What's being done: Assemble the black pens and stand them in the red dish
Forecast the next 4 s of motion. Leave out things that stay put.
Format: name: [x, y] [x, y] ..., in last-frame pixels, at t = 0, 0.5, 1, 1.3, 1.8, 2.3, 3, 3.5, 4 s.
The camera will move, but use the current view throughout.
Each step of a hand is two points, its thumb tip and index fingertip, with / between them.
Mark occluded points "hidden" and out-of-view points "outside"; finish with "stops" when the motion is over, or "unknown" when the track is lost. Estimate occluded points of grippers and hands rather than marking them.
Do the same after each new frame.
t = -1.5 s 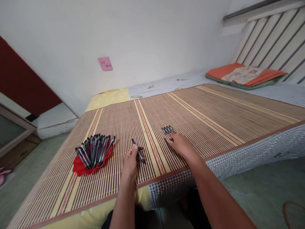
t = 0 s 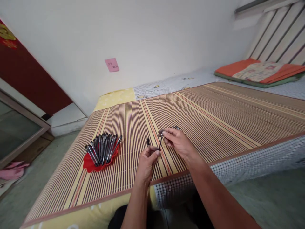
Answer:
black pen barrel: [149, 146] [151, 145] [156, 147] [156, 148] [154, 150] [157, 150] [157, 155] stops
thin pen refill with tip: [161, 142] [162, 142] [172, 128] [171, 129] [171, 131] [161, 139] hidden hidden hidden
left hand: [160, 151]/[158, 151] [154, 146]/[158, 146] [158, 147]/[160, 145] [159, 148]/[161, 146] [160, 149]/[162, 146] [159, 148]/[161, 144] [158, 147]/[161, 149] stops
right hand: [162, 132]/[159, 133] [164, 130]/[164, 132] [183, 117]/[182, 119] [181, 118]/[180, 119] [180, 119]/[178, 119] [165, 135]/[159, 134] [161, 135]/[155, 133] [160, 138]/[157, 137] [161, 134]/[157, 134]

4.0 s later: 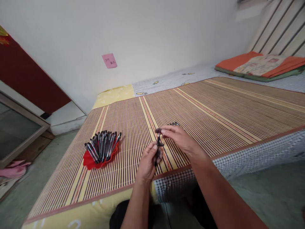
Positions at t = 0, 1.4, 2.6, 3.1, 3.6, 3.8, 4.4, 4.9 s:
black pen barrel: [157, 151] [158, 152] [137, 147] [140, 148] [144, 145] [146, 145] [147, 145] [148, 144]
clear and black pen cap: hidden hidden [166, 128] [160, 136] [158, 125] [158, 125] [154, 132] [151, 135]
left hand: [158, 145]/[160, 145] [159, 145]/[161, 145] [139, 139]/[138, 139] [144, 141]/[142, 140] [147, 142]/[147, 141] [150, 142]/[149, 142] [151, 145]/[150, 142] [151, 145]/[146, 142]
right hand: [161, 130]/[156, 130] [158, 132]/[157, 134] [163, 135]/[167, 133] [159, 140]/[161, 138] [156, 126]/[157, 126] [156, 126]/[157, 125] [153, 132]/[153, 133] [148, 138]/[150, 139]

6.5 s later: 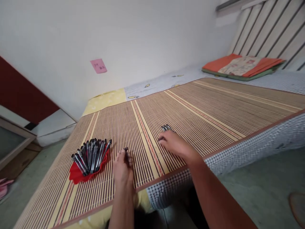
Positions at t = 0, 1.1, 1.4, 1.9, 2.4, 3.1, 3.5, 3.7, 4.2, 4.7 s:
black pen barrel: hidden hidden [146, 143] [133, 150] [134, 150] [137, 147] [136, 147] [138, 147] [138, 148] [143, 148]
thin pen refill with tip: hidden hidden hidden hidden [169, 139] [149, 141] [146, 142] [148, 142] [151, 141] [156, 128]
left hand: [126, 149]/[125, 150] [128, 148]/[128, 149] [139, 148]/[141, 151] [136, 148]/[138, 147] [136, 149]/[138, 146] [147, 149]/[146, 149] [147, 151]/[145, 153] [150, 152]/[148, 154] [142, 146]/[146, 144] [145, 147]/[148, 143]
right hand: [160, 143]/[159, 144] [173, 142]/[172, 142] [151, 149]/[151, 148] [175, 137]/[173, 138] [174, 141]/[173, 141] [151, 143]/[152, 145] [149, 133]/[148, 134] [150, 132]/[149, 132] [151, 129]/[153, 130] [166, 116]/[166, 118]

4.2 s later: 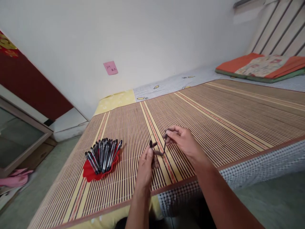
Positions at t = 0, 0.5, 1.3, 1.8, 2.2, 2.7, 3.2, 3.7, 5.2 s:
black pen barrel: [152, 150] [156, 151] [154, 153] [156, 158] [154, 158] [156, 158] [157, 158] [158, 158] [142, 156]
thin pen refill with tip: [165, 144] [171, 131] [171, 132] [160, 138] hidden hidden hidden hidden hidden
left hand: [154, 149]/[158, 146] [158, 150]/[160, 146] [158, 152]/[160, 146] [157, 150]/[162, 151] [156, 149]/[161, 151] [158, 150]/[162, 151] [158, 150]/[163, 151] [159, 150]/[163, 152] [145, 148]/[143, 147]
right hand: [165, 131]/[166, 133] [182, 119]/[182, 120] [180, 120]/[180, 120] [161, 136]/[157, 136] [160, 138]/[156, 136] [159, 138]/[157, 138] [158, 138]/[160, 141] [158, 137]/[161, 142] [175, 134]/[172, 132]

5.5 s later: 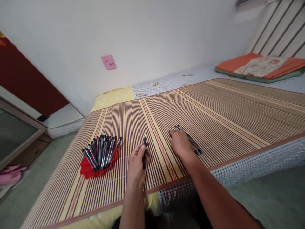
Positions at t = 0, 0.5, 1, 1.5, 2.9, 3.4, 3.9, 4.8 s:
black pen barrel: [144, 153] [147, 150] [151, 150] [152, 149] [151, 146] [152, 145] [142, 140] [103, 151]
clear and black pen cap: [170, 134] [162, 130] [162, 131] [160, 134] [153, 137] [153, 135] [143, 129] [105, 143]
left hand: [146, 145]/[145, 145] [151, 147]/[150, 147] [157, 148]/[156, 148] [156, 148]/[156, 148] [153, 148]/[147, 144] [157, 149]/[150, 145] [142, 149]/[142, 148] [105, 149]/[107, 150]
right hand: [171, 137]/[170, 137] [161, 132]/[161, 130] [163, 133]/[161, 129] [161, 136]/[158, 132] [152, 144]/[153, 143] [152, 142]/[153, 141] [154, 137]/[153, 135] [152, 143]/[151, 142]

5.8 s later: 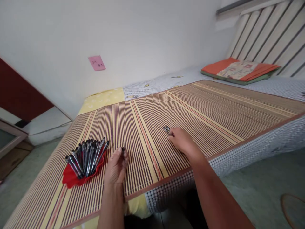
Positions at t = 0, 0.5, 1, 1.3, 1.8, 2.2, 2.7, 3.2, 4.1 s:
black pen barrel: [170, 144] [163, 142] [137, 152] [134, 152] [134, 152] [134, 152] [133, 151] stops
thin pen refill with tip: hidden hidden hidden hidden hidden hidden hidden [171, 140] [142, 142]
left hand: [122, 149]/[123, 150] [131, 148]/[131, 148] [138, 147]/[143, 148] [135, 146]/[139, 147] [135, 146]/[139, 147] [137, 147]/[140, 148] [138, 147]/[140, 150] [138, 147]/[140, 149] [144, 150]/[143, 151]
right hand: [169, 137]/[168, 139] [166, 145]/[168, 146] [161, 142]/[159, 143] [180, 138]/[178, 140] [176, 138]/[175, 139] [175, 141]/[175, 140] [177, 141]/[176, 139] [176, 142]/[176, 141] [146, 136]/[145, 136]

